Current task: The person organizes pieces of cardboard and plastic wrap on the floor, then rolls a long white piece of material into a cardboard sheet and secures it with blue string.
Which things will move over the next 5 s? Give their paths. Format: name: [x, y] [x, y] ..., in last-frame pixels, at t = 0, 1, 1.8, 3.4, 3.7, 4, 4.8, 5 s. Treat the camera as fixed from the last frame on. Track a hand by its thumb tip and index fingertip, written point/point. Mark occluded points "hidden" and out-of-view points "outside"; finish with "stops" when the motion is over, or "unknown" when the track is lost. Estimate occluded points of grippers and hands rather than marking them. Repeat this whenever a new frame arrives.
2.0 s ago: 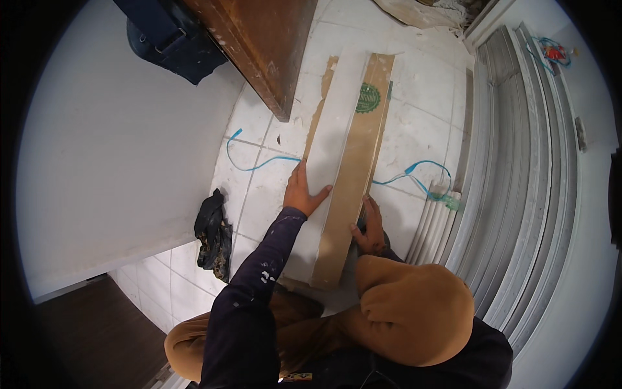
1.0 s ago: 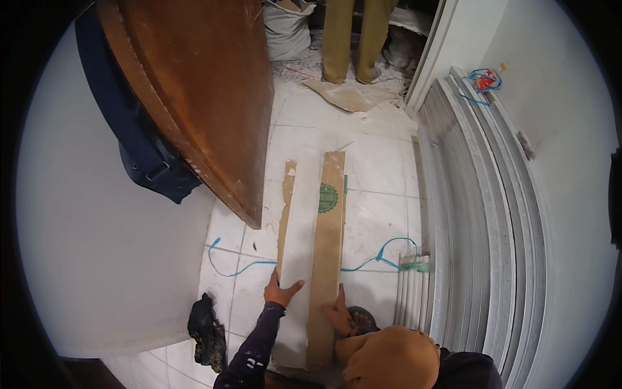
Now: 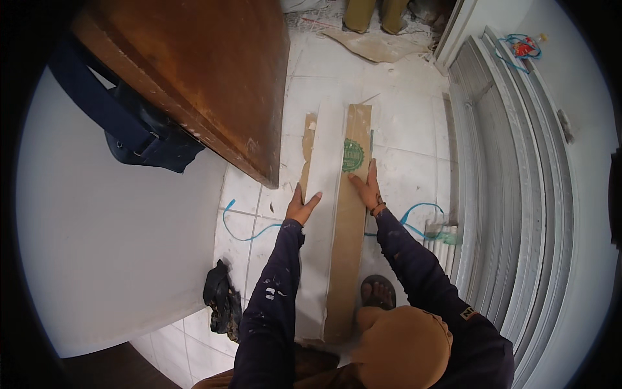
long folded cardboard with green logo and white inside: [335, 209] [339, 210] [341, 227] stops
torn brown cardboard sheet: [375, 47] [375, 47] [375, 47] [410, 155] [370, 193] [379, 217] [355, 228] [343, 246]
left hand: [321, 193]/[298, 184] [340, 212]/[337, 189] [350, 180]/[344, 169] [336, 230]/[340, 222] [351, 223]/[335, 202] [352, 217]/[358, 198] [347, 220]/[349, 208] [331, 214]/[325, 193]
right hand: [351, 173]/[372, 158] [371, 167]/[375, 161] [367, 78]/[374, 73] [425, 77]/[416, 59] [431, 128]/[427, 101] [414, 173]/[415, 156] [383, 200]/[384, 187] [369, 206]/[370, 197]

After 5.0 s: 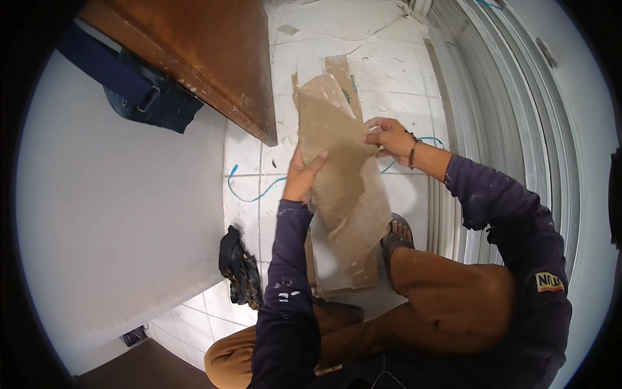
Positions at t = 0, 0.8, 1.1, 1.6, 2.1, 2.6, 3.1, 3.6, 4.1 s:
torn brown cardboard sheet: [340, 170] [336, 171] [332, 171] [333, 173] [359, 153] [370, 172] [361, 180] [326, 198] [327, 204]
left hand: [326, 150]/[317, 134] [324, 175]/[322, 156] [325, 183]/[321, 160] [312, 164]/[285, 155] [371, 166]/[303, 137] [324, 145]/[318, 145] [333, 148]/[321, 102] [279, 179]/[284, 170] [297, 202]/[301, 178]
right hand: [362, 139]/[362, 132] [353, 150]/[353, 140] [350, 152]/[349, 139] [352, 148]/[349, 138] [360, 152]/[337, 111] [385, 153]/[352, 128] [402, 108]/[392, 111] [345, 160]/[336, 151] [364, 171]/[347, 162]

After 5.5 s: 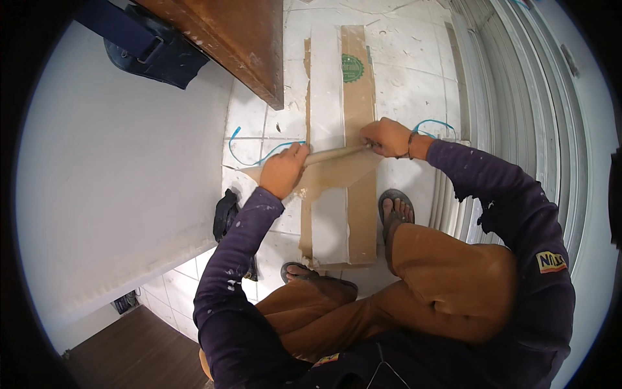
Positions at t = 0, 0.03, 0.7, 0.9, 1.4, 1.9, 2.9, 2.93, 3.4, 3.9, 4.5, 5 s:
torn brown cardboard sheet: [338, 165] [338, 166] [334, 167] [337, 168] [337, 166] [359, 158] [328, 152] [329, 152] [334, 139] [325, 136] [331, 139] [330, 139]
blue plastic string: [418, 126] [418, 126] [418, 126] [418, 126] [418, 126] [418, 126] [357, 102] [358, 102] [365, 92] [380, 111] [392, 92] [383, 100]
left hand: [305, 171]/[308, 151] [304, 174]/[309, 154] [309, 178]/[307, 156] [312, 181]/[308, 163] [323, 183]/[306, 167] [359, 188]/[354, 177] [325, 167]/[315, 157] [326, 165]/[316, 155] [330, 147]/[321, 140] [323, 148]/[312, 141] stops
right hand: [376, 151]/[363, 138] [376, 153]/[363, 142] [371, 161]/[362, 149] [372, 164]/[361, 151] [367, 162]/[354, 154] [378, 134]/[367, 125] [377, 119]/[359, 96] [379, 119]/[362, 97] [377, 117]/[366, 97] [393, 78]/[394, 73] [385, 80]/[386, 77] [393, 108]/[388, 95]

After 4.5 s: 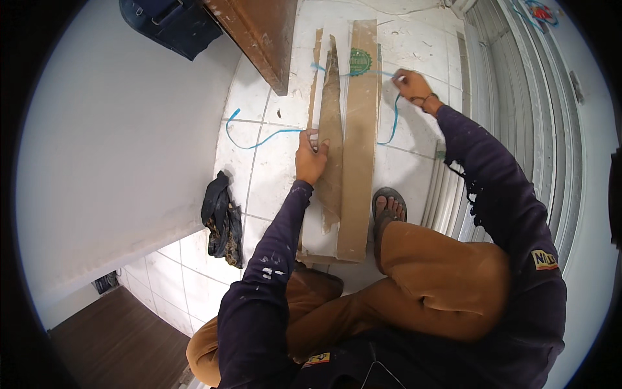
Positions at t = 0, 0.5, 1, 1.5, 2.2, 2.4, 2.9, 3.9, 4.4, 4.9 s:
blue plastic string: [398, 92] [389, 100] [383, 92] [383, 92] [383, 92] [383, 92] [390, 90] [402, 85] stops
left hand: [327, 142]/[316, 132] [327, 141]/[317, 130] [322, 136]/[314, 128] [326, 143]/[323, 128] [334, 149]/[331, 139] [335, 145]/[331, 137] [332, 143]/[326, 127] [337, 143]/[329, 121] [350, 166]/[352, 138] [349, 164]/[348, 138]
right hand: [392, 80]/[393, 78] [397, 108]/[393, 95] [379, 158]/[340, 152] [375, 163]/[345, 145] [377, 166]/[364, 150] [362, 158]/[349, 147] [369, 70]/[363, 64] [370, 122]/[362, 91] [355, 142]/[349, 106] [353, 131]/[349, 108]

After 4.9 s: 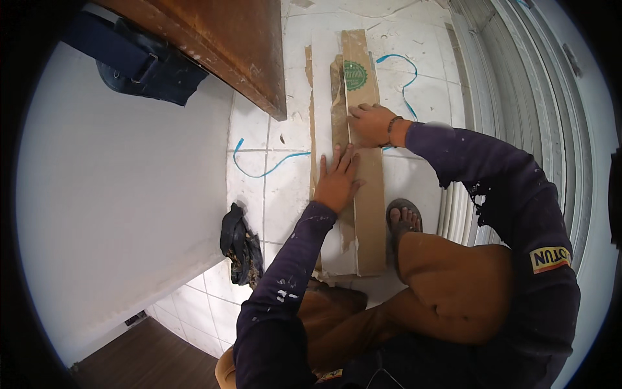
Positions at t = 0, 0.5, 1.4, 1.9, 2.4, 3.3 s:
torn brown cardboard sheet: [340, 139] [340, 139] [340, 139] [344, 156] [302, 140] [419, 86]
left hand: [361, 181]/[357, 154] [349, 181]/[356, 162] [280, 227]/[288, 219] [348, 266]/[366, 251] [353, 260]/[359, 250] [338, 217]/[351, 196]
right hand: [361, 146]/[354, 124] [399, 138]/[388, 117] [399, 141]/[389, 131] [351, 157]/[336, 155] [318, 118]/[307, 119] [409, 57]/[387, 55]

